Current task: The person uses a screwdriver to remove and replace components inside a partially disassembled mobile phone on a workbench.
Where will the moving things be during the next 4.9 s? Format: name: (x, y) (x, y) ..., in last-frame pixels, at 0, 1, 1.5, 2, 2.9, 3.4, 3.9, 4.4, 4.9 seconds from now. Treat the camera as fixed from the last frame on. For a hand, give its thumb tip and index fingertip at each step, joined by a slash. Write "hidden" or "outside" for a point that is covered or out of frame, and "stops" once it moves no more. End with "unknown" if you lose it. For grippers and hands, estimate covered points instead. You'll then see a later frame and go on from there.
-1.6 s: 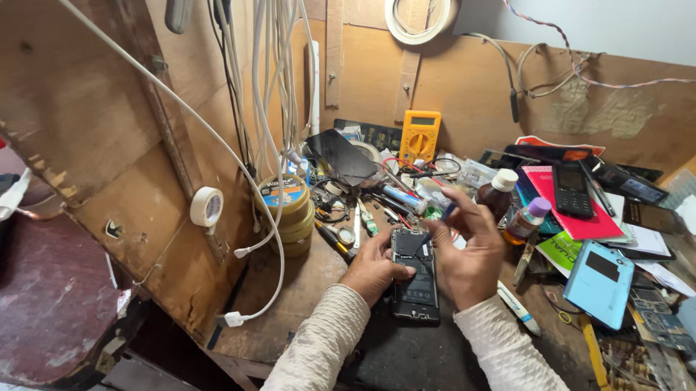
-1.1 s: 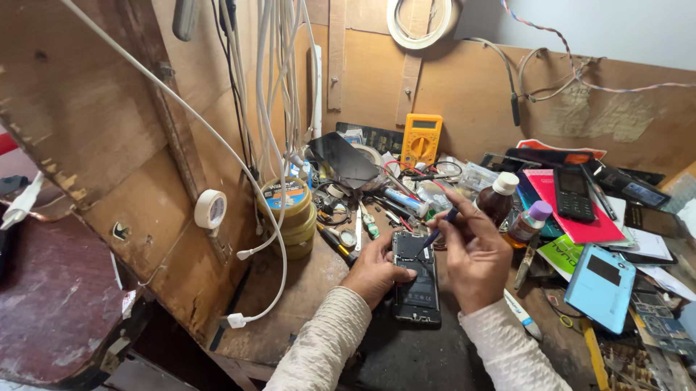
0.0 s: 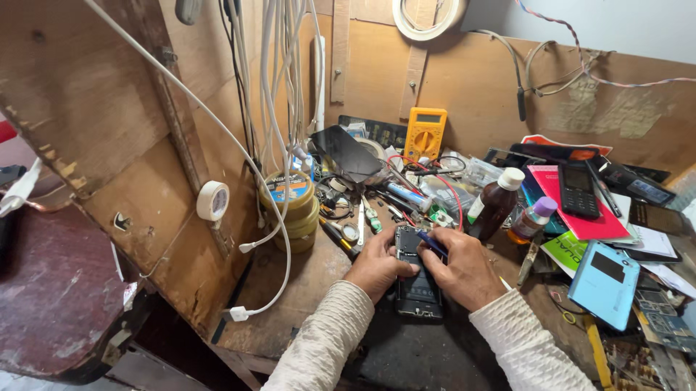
blue precision screwdriver: (433, 243) (469, 264) (463, 231) (428, 221) (411, 226) (411, 226) (414, 223) (427, 212) (428, 215)
left hand: (413, 272)/(417, 234) (411, 270)/(413, 232) (413, 270)/(416, 230) (411, 270)/(417, 231) (415, 266)/(415, 230) (413, 267)/(416, 233) (415, 263)/(420, 237) (419, 258)/(426, 220) (419, 252)/(427, 225)
right hand: (424, 251)/(429, 243) (463, 270)/(466, 260) (457, 232)/(452, 223) (416, 227)/(438, 199) (401, 228)/(422, 197) (405, 230)/(416, 199) (400, 230)/(420, 196) (417, 222)/(437, 181) (415, 220)/(436, 185)

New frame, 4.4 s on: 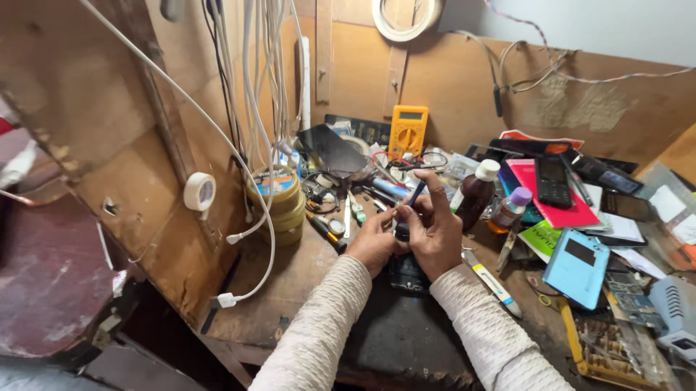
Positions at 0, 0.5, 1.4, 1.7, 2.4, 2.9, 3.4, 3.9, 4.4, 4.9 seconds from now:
right hand: (403, 209)/(421, 169) (401, 207)/(420, 173) (405, 199)/(415, 167) (402, 211)/(410, 173) (412, 198)/(417, 163) (405, 199)/(412, 166) (404, 194)/(410, 165) (414, 196)/(414, 161) (407, 205)/(414, 169) (403, 192)/(411, 165)

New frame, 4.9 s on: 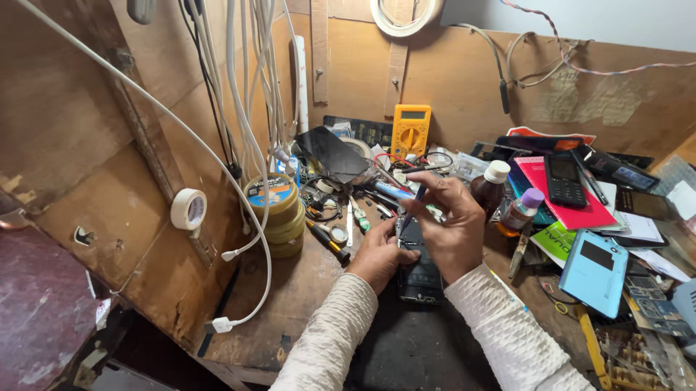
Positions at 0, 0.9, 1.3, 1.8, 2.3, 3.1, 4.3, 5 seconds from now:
blue precision screwdriver: (411, 211) (419, 210) (439, 201) (485, 237) (497, 246) (507, 249) (511, 259) (511, 260)
right hand: (404, 202)/(412, 174) (421, 206)/(428, 170) (438, 206)/(456, 169) (485, 239)/(497, 204) (479, 253)/(480, 247) (489, 254)/(489, 252) (494, 265)/(493, 264) (494, 267)/(494, 265)

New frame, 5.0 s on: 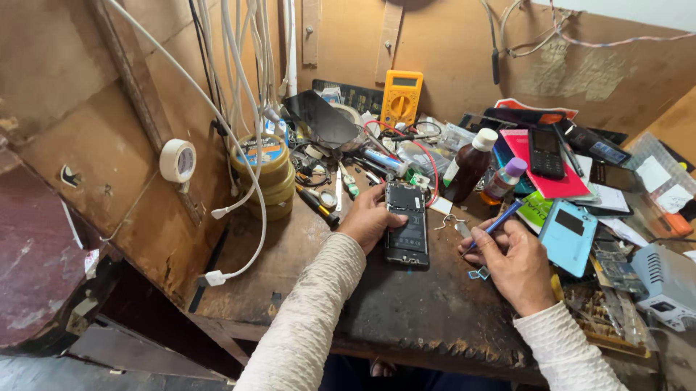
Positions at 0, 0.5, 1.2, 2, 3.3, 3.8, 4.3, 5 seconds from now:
blue precision screwdriver: (493, 226) (492, 228) (491, 232) (487, 215) (467, 174) (442, 171) (433, 176) (426, 178)
opened black smartphone: (407, 225) (405, 227) (404, 228) (407, 230) (409, 239) stops
right hand: (477, 233)/(477, 231) (473, 236)/(473, 235) (475, 240)/(473, 237) (471, 223)/(466, 225) (456, 174)/(485, 144) (430, 175)/(458, 143) (420, 182)/(445, 144) (414, 185)/(438, 145)

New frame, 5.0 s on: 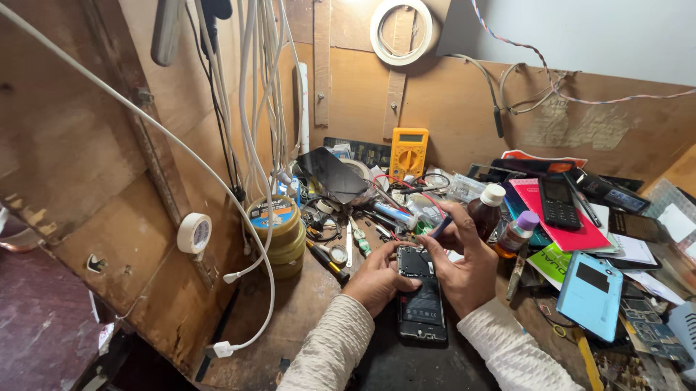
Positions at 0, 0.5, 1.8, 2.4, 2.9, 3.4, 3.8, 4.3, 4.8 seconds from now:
right hand: (424, 239)/(446, 201) (428, 240)/(443, 203) (424, 235)/(445, 203) (428, 239)/(446, 205) (436, 238)/(449, 202) (434, 232)/(446, 199) (432, 234)/(447, 201) (435, 226)/(444, 199) (441, 228)/(448, 195)

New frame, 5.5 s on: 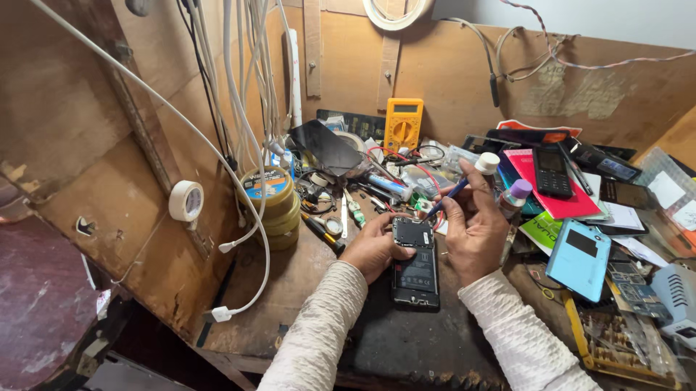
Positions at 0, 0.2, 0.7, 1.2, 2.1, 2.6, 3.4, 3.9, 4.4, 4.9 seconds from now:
blue precision screwdriver: (445, 200) (457, 198) (427, 215) (410, 217) (458, 246) (478, 224) (442, 196) (435, 204) (432, 191) (421, 190)
right hand: (444, 199)/(462, 162) (456, 197)/(474, 163) (421, 226)/(425, 219) (416, 226)/(423, 219) (452, 256)/(458, 248) (476, 233)/(468, 232) (440, 193)/(438, 193) (430, 207)/(449, 176) (427, 189)/(450, 162) (414, 191)/(435, 161)

